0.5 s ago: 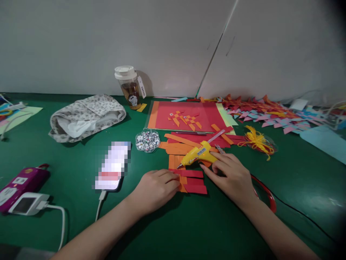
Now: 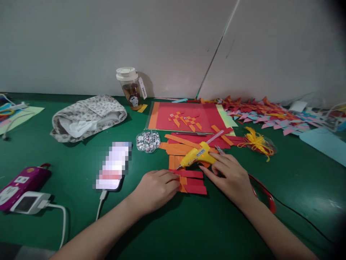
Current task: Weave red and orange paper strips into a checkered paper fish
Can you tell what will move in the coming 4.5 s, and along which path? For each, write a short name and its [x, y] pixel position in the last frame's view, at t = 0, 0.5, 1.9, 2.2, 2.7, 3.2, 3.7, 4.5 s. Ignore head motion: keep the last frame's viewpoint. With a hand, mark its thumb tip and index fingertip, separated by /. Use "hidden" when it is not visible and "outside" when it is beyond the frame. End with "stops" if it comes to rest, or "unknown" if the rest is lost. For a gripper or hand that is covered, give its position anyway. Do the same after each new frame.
yellow hot glue gun: [201, 155] [201, 155] [201, 153] [201, 153] [209, 150] [212, 150] stops
orange paper strip: [183, 184] [183, 184] [183, 183] [182, 184] [182, 186] [182, 180] [180, 166] [182, 165]
left hand: [178, 188]/[180, 185] [178, 187]/[180, 185] [177, 187]/[179, 185] [177, 188]/[179, 186] [176, 186]/[178, 184] [178, 187]/[176, 186] [178, 188]/[181, 182] [178, 187]/[180, 176]
right hand: [205, 168]/[216, 178] [205, 168]/[216, 178] [205, 165]/[217, 174] [205, 165]/[218, 174] [211, 161]/[224, 169] [217, 158]/[229, 166] stops

